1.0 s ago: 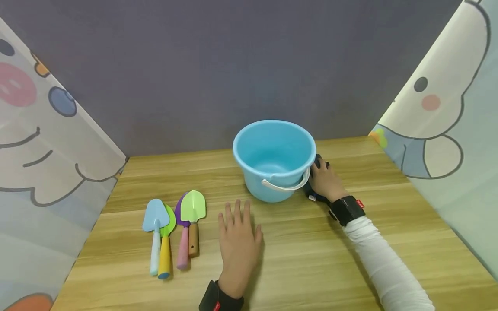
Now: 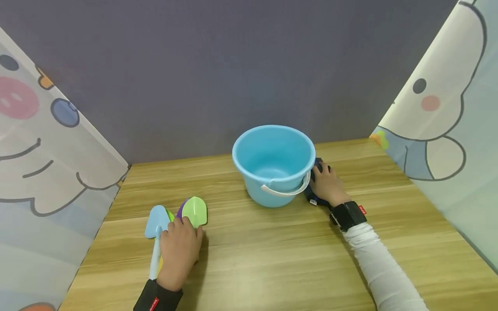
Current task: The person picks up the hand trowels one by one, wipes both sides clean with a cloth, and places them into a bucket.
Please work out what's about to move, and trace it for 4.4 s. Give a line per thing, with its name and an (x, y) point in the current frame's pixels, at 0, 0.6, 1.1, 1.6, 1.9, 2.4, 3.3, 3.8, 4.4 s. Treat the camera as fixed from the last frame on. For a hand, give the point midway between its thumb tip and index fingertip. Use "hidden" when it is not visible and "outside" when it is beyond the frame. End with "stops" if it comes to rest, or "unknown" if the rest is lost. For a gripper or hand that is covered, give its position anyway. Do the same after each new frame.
light green trowel with wooden handle: (194, 223) (195, 224) (195, 223) (194, 220) (196, 210) (205, 182) (247, 156) stops
dark folded cloth: (316, 181) (316, 181) (317, 180) (316, 181) (317, 180) (317, 180) (317, 182) (319, 178) (331, 152)
left hand: (188, 236) (191, 239) (190, 238) (190, 234) (190, 223) (200, 195) (241, 166) stops
right hand: (313, 173) (313, 174) (313, 176) (311, 175) (311, 176) (311, 175) (312, 176) (317, 167) (332, 142)

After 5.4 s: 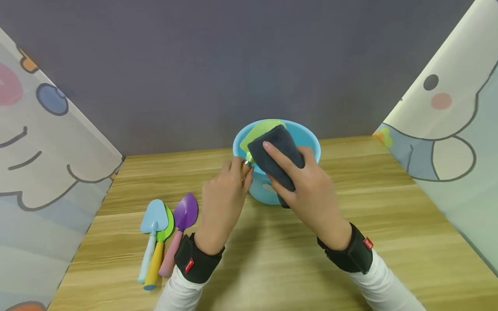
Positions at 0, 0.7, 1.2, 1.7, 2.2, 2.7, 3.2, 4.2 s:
light green trowel with wooden handle: (250, 157) (258, 155) (257, 156) (259, 157) stops
dark folded cloth: (279, 159) (274, 161) (273, 162) (276, 160) (287, 153) (291, 150) (298, 144) (321, 135)
right hand: (268, 164) (261, 169) (261, 169) (266, 167) (279, 155) (284, 151) (291, 145) (316, 128)

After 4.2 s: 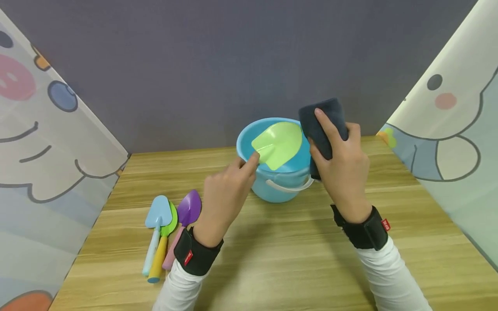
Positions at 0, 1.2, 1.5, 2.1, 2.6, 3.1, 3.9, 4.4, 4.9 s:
light green trowel with wooden handle: (263, 156) (249, 149) (253, 153) (264, 159) (265, 162) (266, 167) (268, 168) (268, 168) (266, 164)
dark folded cloth: (323, 132) (329, 136) (304, 150) (275, 162) (278, 162) (284, 159) (298, 149) (312, 139) (320, 134)
left hand: (250, 164) (242, 160) (245, 161) (252, 173) (250, 176) (250, 177) (253, 178) (253, 178) (250, 175)
right hand: (318, 125) (322, 133) (296, 153) (267, 168) (270, 168) (277, 162) (290, 149) (306, 135) (315, 127)

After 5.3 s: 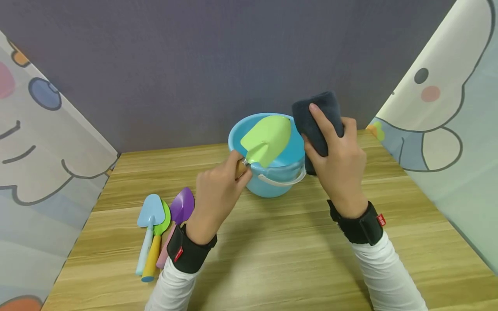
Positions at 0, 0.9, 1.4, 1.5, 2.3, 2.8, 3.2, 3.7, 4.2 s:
light green trowel with wooden handle: (252, 155) (245, 146) (243, 146) (244, 146) (253, 149) (254, 149) (254, 149) (258, 153) (260, 153)
dark folded cloth: (317, 128) (319, 127) (327, 130) (323, 132) (267, 157) (268, 157) (268, 157) (270, 160) (272, 158)
left hand: (241, 166) (237, 157) (235, 157) (235, 155) (237, 158) (239, 160) (239, 160) (244, 163) (246, 163)
right hand: (312, 121) (315, 120) (320, 125) (317, 128) (261, 163) (258, 162) (257, 161) (258, 166) (262, 163)

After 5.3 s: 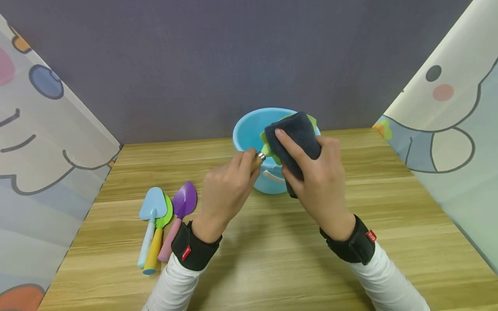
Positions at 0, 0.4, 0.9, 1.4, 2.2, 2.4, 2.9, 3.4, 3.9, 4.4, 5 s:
light green trowel with wooden handle: (268, 151) (267, 151) (266, 151) (265, 150) (260, 146) (258, 144) (254, 141) (255, 145) (255, 149) (265, 153) (267, 159)
dark folded cloth: (293, 148) (298, 145) (307, 140) (319, 134) (333, 130) (331, 132) (330, 132) (325, 138) (293, 158) (280, 161) (285, 159)
left hand: (255, 157) (254, 157) (252, 158) (250, 157) (245, 150) (244, 152) (245, 151) (244, 154) (248, 158) (252, 166) (258, 167)
right hand: (285, 148) (291, 143) (299, 136) (311, 128) (324, 120) (322, 120) (321, 121) (313, 132) (280, 161) (270, 164) (276, 161)

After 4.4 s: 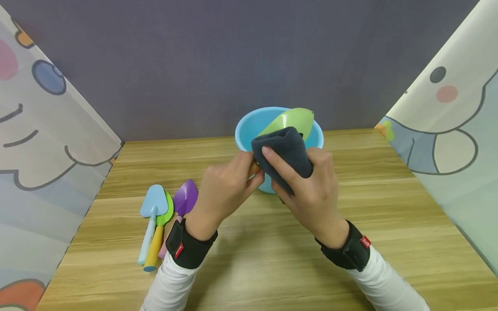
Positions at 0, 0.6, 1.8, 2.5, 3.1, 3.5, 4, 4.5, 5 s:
light green trowel with wooden handle: (268, 151) (270, 157) (274, 162) (274, 164) (273, 164) (272, 163) (272, 160) (270, 149) (277, 139)
dark folded cloth: (283, 160) (288, 158) (307, 147) (320, 142) (328, 138) (332, 135) (338, 130) (350, 126) (352, 127)
left hand: (255, 165) (261, 166) (266, 169) (266, 171) (265, 171) (264, 171) (265, 168) (265, 151) (269, 140)
right hand: (273, 163) (279, 159) (295, 145) (308, 136) (316, 130) (321, 126) (329, 118) (341, 114) (342, 114)

